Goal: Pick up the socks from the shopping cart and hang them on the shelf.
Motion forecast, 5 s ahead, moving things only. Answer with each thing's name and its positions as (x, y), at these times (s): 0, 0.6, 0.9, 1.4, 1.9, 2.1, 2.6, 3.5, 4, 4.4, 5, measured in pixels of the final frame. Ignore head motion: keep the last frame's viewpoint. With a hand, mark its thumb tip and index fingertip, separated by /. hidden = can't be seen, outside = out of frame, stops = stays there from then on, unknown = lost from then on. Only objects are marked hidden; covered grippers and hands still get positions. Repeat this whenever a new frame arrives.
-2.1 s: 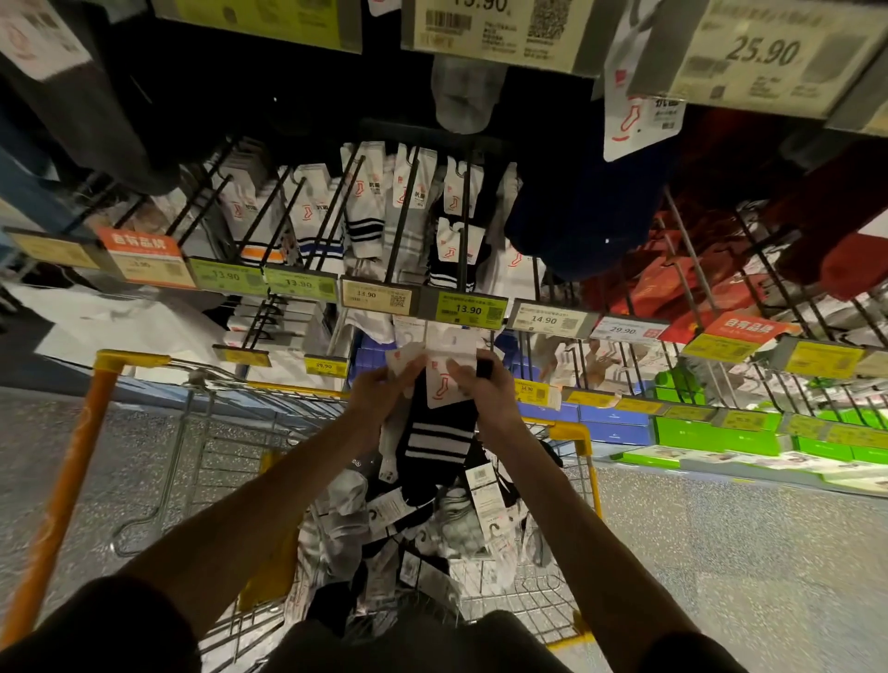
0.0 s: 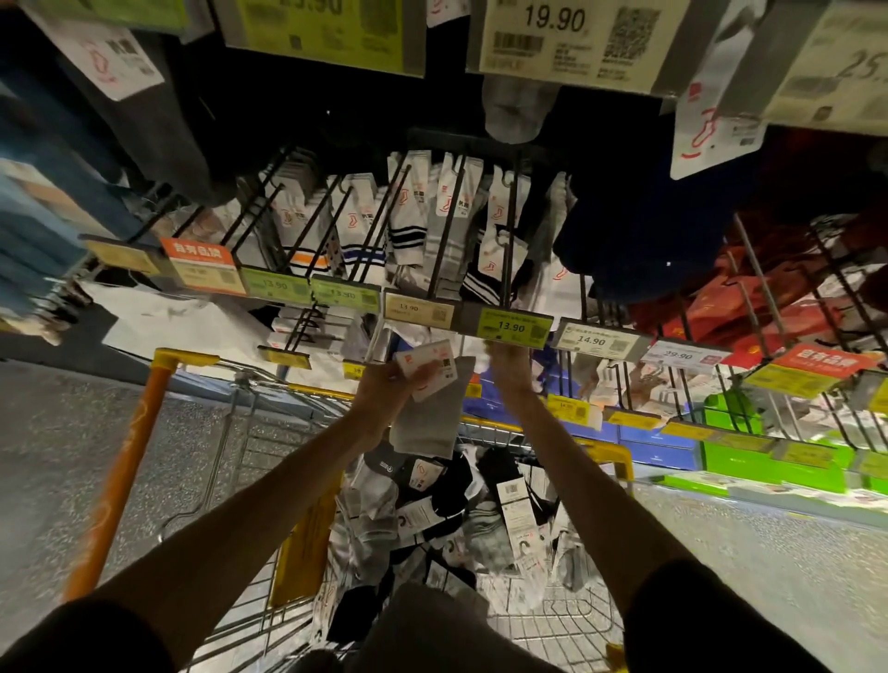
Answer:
gray ankle socks: (429, 405) (438, 459) (448, 465) (487, 397) (492, 298) (499, 270) (496, 238) (500, 198) (528, 82) stops
left hand: (433, 368)/(427, 372) (447, 421)/(453, 415) (455, 459)/(471, 438) (508, 404)/(533, 360) (544, 208)/(546, 193) (556, 172)/(554, 166) (531, 148)/(539, 136) (532, 103)/(517, 98) (471, 108)/(456, 115) (430, 229)/(440, 214) (431, 477)/(440, 481)
right hand: (492, 342)/(482, 350) (464, 418)/(460, 415) (467, 453)/(463, 443) (528, 374)/(508, 375) (552, 186)/(538, 180) (559, 137)/(543, 142) (548, 107)/(547, 85) (547, 190)/(579, 96) (500, 164)/(506, 143) (469, 247)/(462, 227) (466, 512)/(459, 488)

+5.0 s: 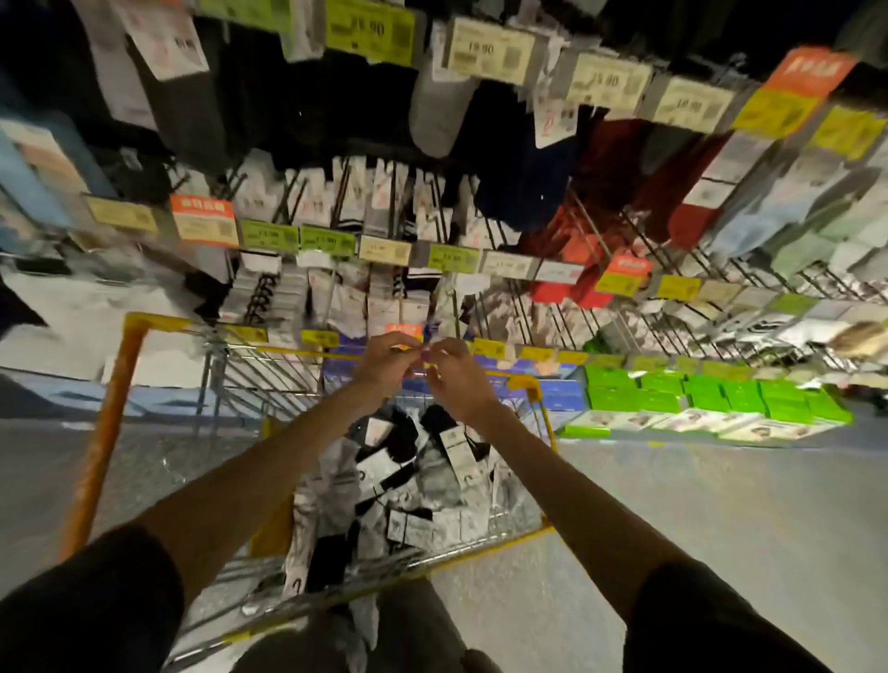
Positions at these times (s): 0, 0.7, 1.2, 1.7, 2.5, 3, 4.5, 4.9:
black socks with white stripes: (409, 525) (409, 525) (409, 525) (409, 525) (407, 503) (378, 518) (374, 516) (371, 527)
plain black socks with small logo: (388, 458) (388, 458) (388, 458) (388, 458) (388, 458) (388, 458) (408, 505) (397, 516)
left hand: (412, 355)/(420, 351) (385, 499)/(389, 501) (391, 527)/(396, 531) (400, 535)/(400, 537) (408, 543)/(410, 488) (386, 509)/(387, 496) (396, 468)/(407, 479) (396, 493)/(399, 492)
right hand: (439, 377)/(430, 367) (439, 499)/(436, 492) (438, 534)/(435, 528) (433, 527)/(426, 497) (421, 494)/(414, 498) (411, 478)/(407, 474) (415, 460)/(397, 471) (417, 460)/(401, 461)

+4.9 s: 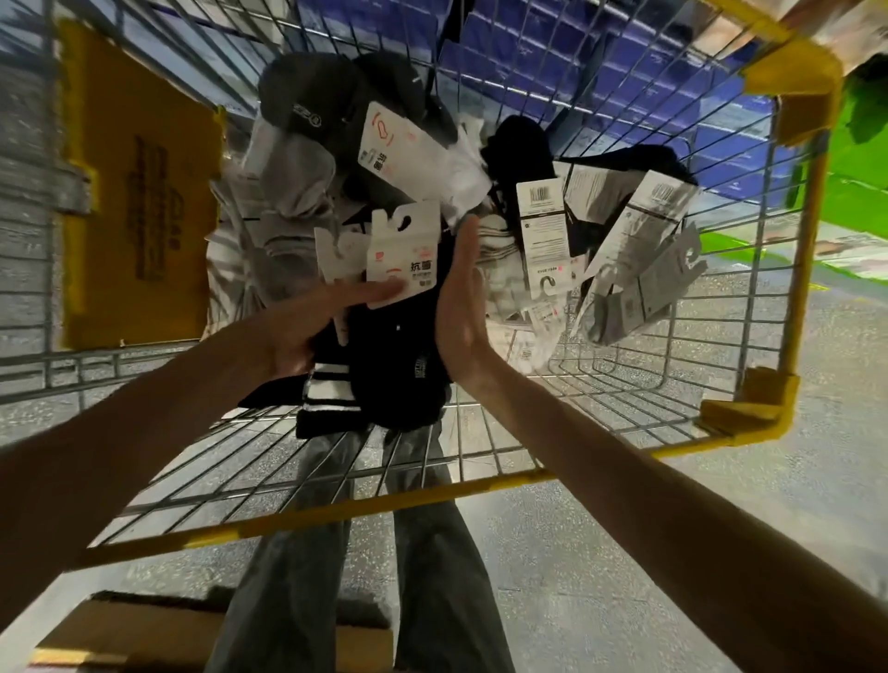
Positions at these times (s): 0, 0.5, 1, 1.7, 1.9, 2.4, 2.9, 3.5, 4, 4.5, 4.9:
black socks with white stripes: (330, 354) (351, 334) (348, 338) (132, 123) hidden hidden hidden hidden hidden hidden hidden
plain black socks with small logo: (398, 333) (411, 317) (407, 314) (312, 99) outside hidden hidden hidden hidden outside outside
black socks with white stripes: (536, 197) (536, 201) (523, 196) (553, 243) hidden hidden hidden hidden hidden hidden hidden
left hand: (401, 288)/(410, 287) (413, 285)/(419, 268) (413, 280)/(410, 254) outside unknown
right hand: (463, 224)/(425, 221) (515, 263)/(560, 241) (529, 252)/(531, 256) (667, 87)/(643, 117) unknown

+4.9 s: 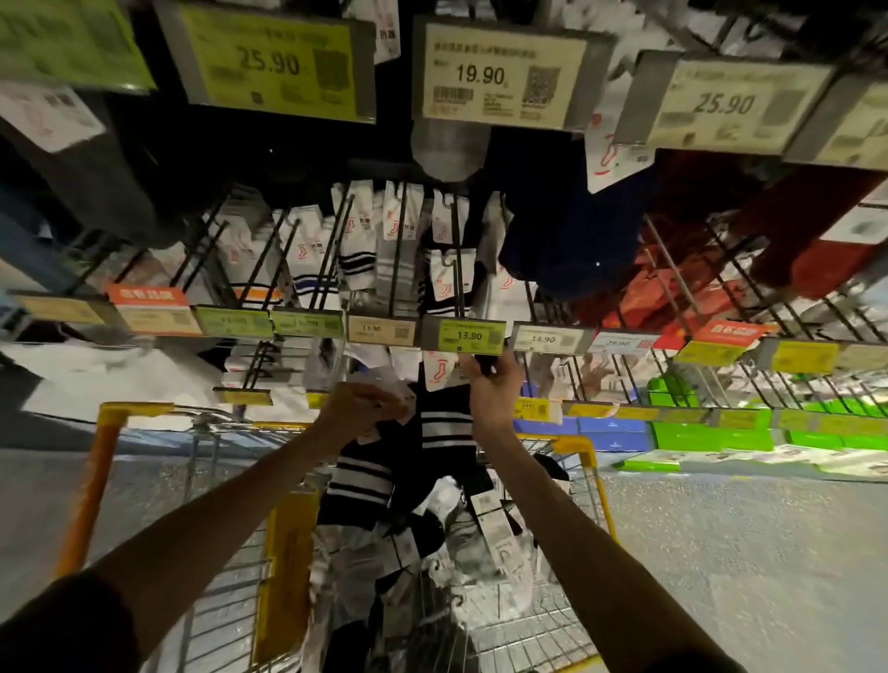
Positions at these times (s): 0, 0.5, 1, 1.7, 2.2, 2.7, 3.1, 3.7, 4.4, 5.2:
black socks with white stripes: (361, 469) (359, 460) (360, 460) (364, 456) (361, 443) (357, 463) (357, 527) (314, 574) (51, 385) outside
plain black socks with small logo: (407, 461) (402, 450) (401, 447) (404, 438) (405, 419) (411, 428) (423, 496) (416, 547) (122, 490) hidden
black socks with white stripes: (447, 416) (442, 413) (436, 413) (442, 407) (443, 345) (444, 291) (448, 298) stops
left hand: (406, 413)/(401, 408) (404, 413)/(398, 398) (405, 409)/(397, 396) (411, 406)/(403, 391) (397, 387)/(391, 376) (399, 402)/(393, 387) (412, 455)/(403, 412) (343, 478)/(348, 474) (8, 73)/(58, 31) unknown

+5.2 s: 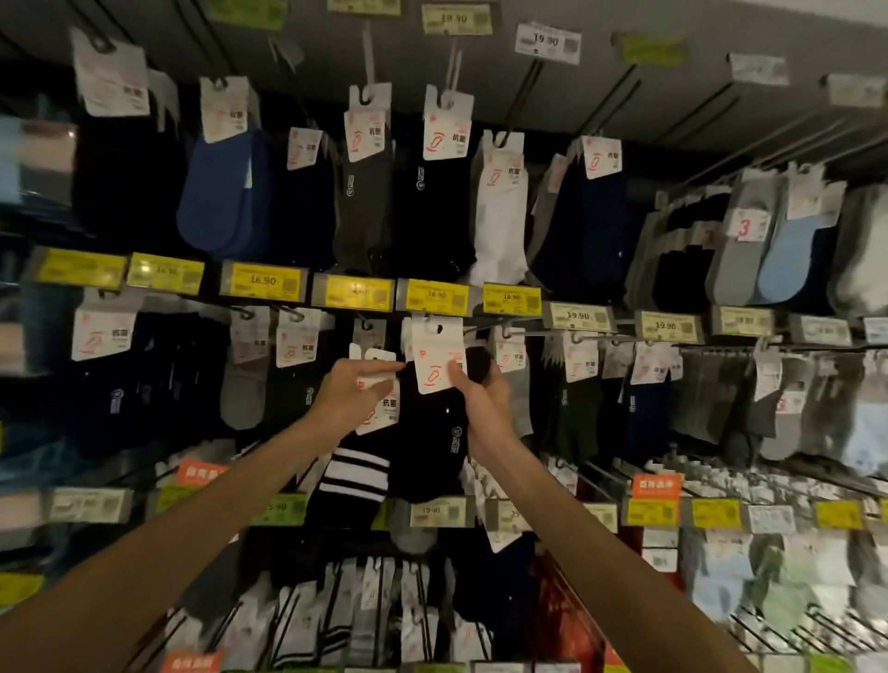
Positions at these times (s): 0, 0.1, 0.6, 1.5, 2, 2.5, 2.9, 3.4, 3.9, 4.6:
black socks with white stripes: (357, 451) (354, 445) (353, 442) (355, 460) (358, 459) (366, 444) (407, 506) outside outside outside
plain black socks with small logo: (433, 419) (432, 411) (428, 409) (417, 387) (414, 384) (418, 385) (418, 385) (418, 385) hidden hidden
left hand: (389, 380)/(404, 361) (388, 374)/(402, 355) (389, 370)/(402, 343) (381, 386)/(395, 377) (383, 383)/(396, 376) (387, 371)/(383, 331) (418, 424)/(387, 381) outside/(438, 625) outside outside
right hand: (445, 368)/(455, 359) (446, 364)/(458, 354) (439, 354)/(450, 348) (403, 381)/(407, 348) (405, 372)/(408, 345) (403, 380)/(407, 359) (448, 450)/(421, 455) outside outside outside

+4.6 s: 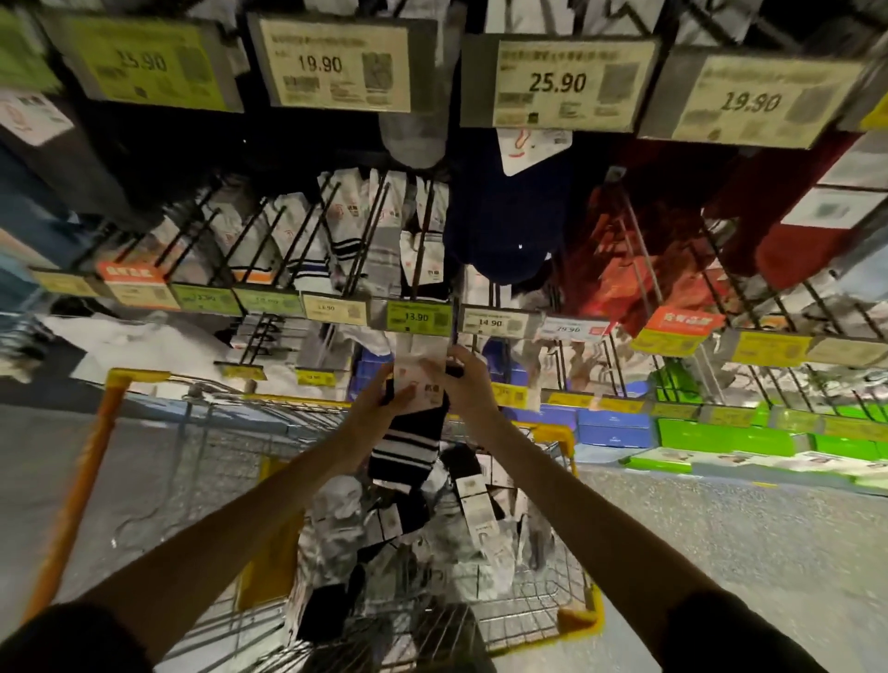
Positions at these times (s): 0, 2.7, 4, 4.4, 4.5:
black socks with white stripes: (411, 423) (420, 255) hidden hidden hidden

